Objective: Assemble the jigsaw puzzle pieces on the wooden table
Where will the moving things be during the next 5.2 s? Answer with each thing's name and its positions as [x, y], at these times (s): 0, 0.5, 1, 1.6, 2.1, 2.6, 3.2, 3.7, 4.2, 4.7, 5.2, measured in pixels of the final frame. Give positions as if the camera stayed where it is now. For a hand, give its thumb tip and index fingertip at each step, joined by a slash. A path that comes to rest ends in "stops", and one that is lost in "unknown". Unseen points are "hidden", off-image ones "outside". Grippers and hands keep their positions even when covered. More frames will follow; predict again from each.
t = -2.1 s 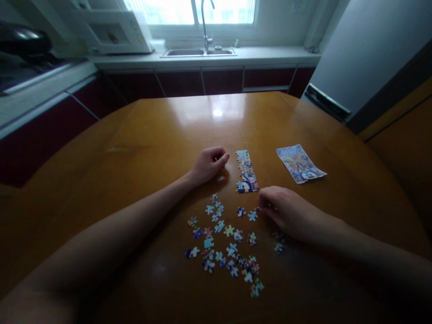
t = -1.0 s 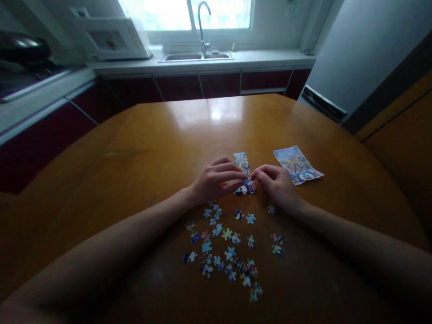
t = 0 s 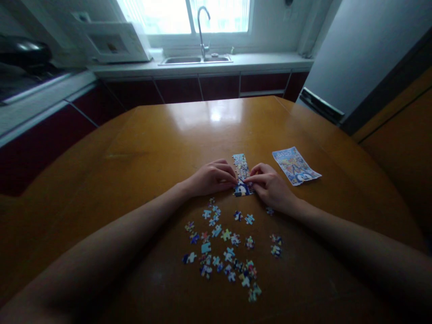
green and white patterned puzzle piece: [249, 242] [249, 242] [249, 242] [249, 242] [249, 242] [249, 242] [249, 242] [243, 206] [238, 177] stops
left hand: [235, 186]/[240, 188] [236, 187]/[239, 188] [235, 187]/[238, 188] [235, 181]/[229, 188] [236, 184]/[224, 191] [251, 221]/[251, 222] [254, 252]/[250, 245] [254, 250]/[252, 255] [238, 178]/[240, 179] [236, 176]/[237, 177] [235, 176]/[237, 177]
right hand: [251, 184]/[242, 186] [252, 183]/[243, 185] [252, 183]/[243, 186] [252, 183]/[243, 185] [252, 183]/[243, 184] [257, 175]/[246, 171] [256, 175]/[247, 172] [256, 175]/[247, 173] [255, 176]/[247, 174] [253, 181]/[245, 180] [251, 187]/[238, 187]

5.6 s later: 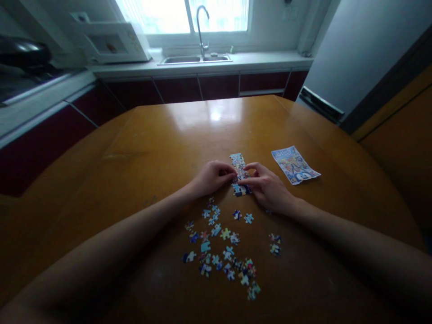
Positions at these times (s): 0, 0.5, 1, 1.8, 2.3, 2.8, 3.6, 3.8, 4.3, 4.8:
dark multicolored puzzle piece: [239, 265] [239, 265] [239, 265] [239, 265] [239, 265] [239, 265] [239, 265] [239, 265] [239, 265] [237, 249]
left hand: [236, 176]/[238, 177] [231, 175]/[237, 176] [229, 176]/[239, 182] [227, 171]/[236, 177] [223, 168]/[233, 174] [228, 175]/[237, 182] [228, 175]/[237, 183] [228, 177]/[237, 185] [230, 176]/[238, 184] [229, 171]/[237, 179]
right hand: [251, 186]/[237, 186] [251, 185]/[238, 185] [251, 185]/[238, 185] [250, 185]/[237, 185] [248, 185]/[237, 185] [248, 186]/[236, 184] [249, 186]/[238, 184] [252, 183]/[238, 185] [251, 180]/[241, 177] [237, 267]/[246, 268]

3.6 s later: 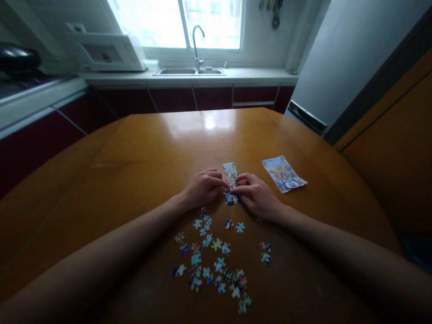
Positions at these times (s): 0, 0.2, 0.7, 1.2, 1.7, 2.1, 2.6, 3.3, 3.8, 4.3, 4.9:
dark multicolored puzzle piece: [229, 275] [229, 275] [229, 275] [227, 259] [226, 244] [225, 232] [225, 177] [225, 181] [224, 182] [224, 186] [224, 182]
left hand: [220, 185]/[230, 192] [221, 186]/[230, 194] [223, 185]/[230, 193] [221, 181]/[230, 188] [222, 182]/[229, 190] [218, 179]/[227, 185] [224, 175]/[224, 175] [225, 181]/[225, 181] [225, 183]/[223, 184] [221, 183]/[229, 188] [219, 178]/[227, 181]
right hand: [241, 195]/[230, 193] [244, 192]/[230, 194] [243, 189]/[233, 186] [229, 280]/[238, 280] [238, 269]/[237, 266] [235, 231]/[232, 240] [230, 177]/[225, 180] [228, 181]/[226, 184] [226, 183]/[226, 186] [238, 168]/[232, 170] [238, 170]/[231, 172]

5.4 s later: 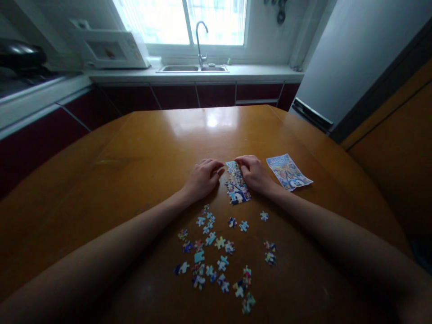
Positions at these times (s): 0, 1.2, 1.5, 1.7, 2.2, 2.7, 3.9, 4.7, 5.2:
left hand: [222, 170]/[225, 169] [223, 171]/[227, 169] [224, 171]/[228, 169] [225, 171]/[228, 170] [225, 171]/[228, 170] [225, 172]/[228, 170] [225, 172]/[228, 169] [188, 226]/[189, 223] [182, 237]/[182, 237]

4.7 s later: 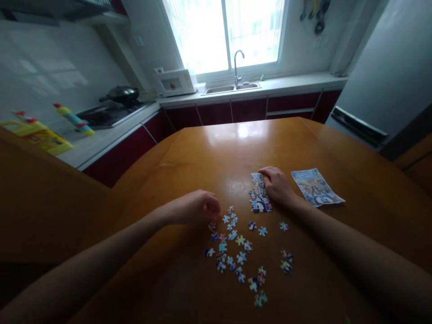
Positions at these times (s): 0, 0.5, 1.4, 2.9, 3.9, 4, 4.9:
yellowish multicolored puzzle piece: [212, 227] [213, 226] [252, 183] [254, 188] [253, 188] [252, 188] hidden
left hand: [217, 218]/[217, 216] [212, 227]/[212, 227] [254, 182]/[255, 181] [254, 185]/[255, 185] [245, 183]/[255, 189] [243, 180]/[254, 184] [247, 177]/[253, 173]
right hand: [265, 175]/[258, 174] [264, 175]/[258, 174] [263, 176]/[257, 174] [262, 188]/[257, 194] [268, 179]/[260, 183] [268, 179]/[260, 181] [260, 176]/[255, 169]

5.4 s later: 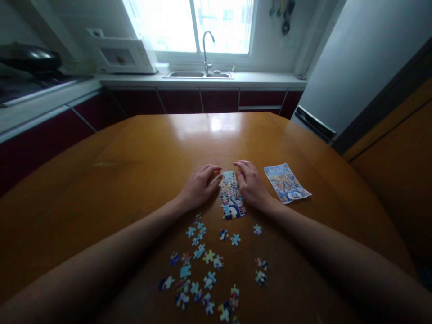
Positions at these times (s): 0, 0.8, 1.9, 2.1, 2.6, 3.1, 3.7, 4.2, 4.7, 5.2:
pink and red puzzle piece: [235, 294] [235, 294] [235, 294] [232, 271] [227, 222] [224, 185] [226, 180] [223, 184] stops
left hand: [220, 179]/[222, 171] [218, 175]/[219, 169] [218, 175]/[220, 171] [218, 176]/[220, 172] [218, 176]/[221, 171] [214, 173]/[218, 168] [225, 182]/[226, 180] [223, 187]/[225, 186] [222, 186]/[227, 189] [224, 188]/[226, 191]
right hand: [240, 172]/[231, 164] [239, 173]/[231, 170] [211, 236]/[214, 243] [228, 300]/[231, 306] [227, 310]/[229, 304] [224, 189]/[224, 188] [227, 179]/[230, 187] [237, 182]/[231, 180] [236, 185]/[230, 187] [236, 185]/[230, 186]

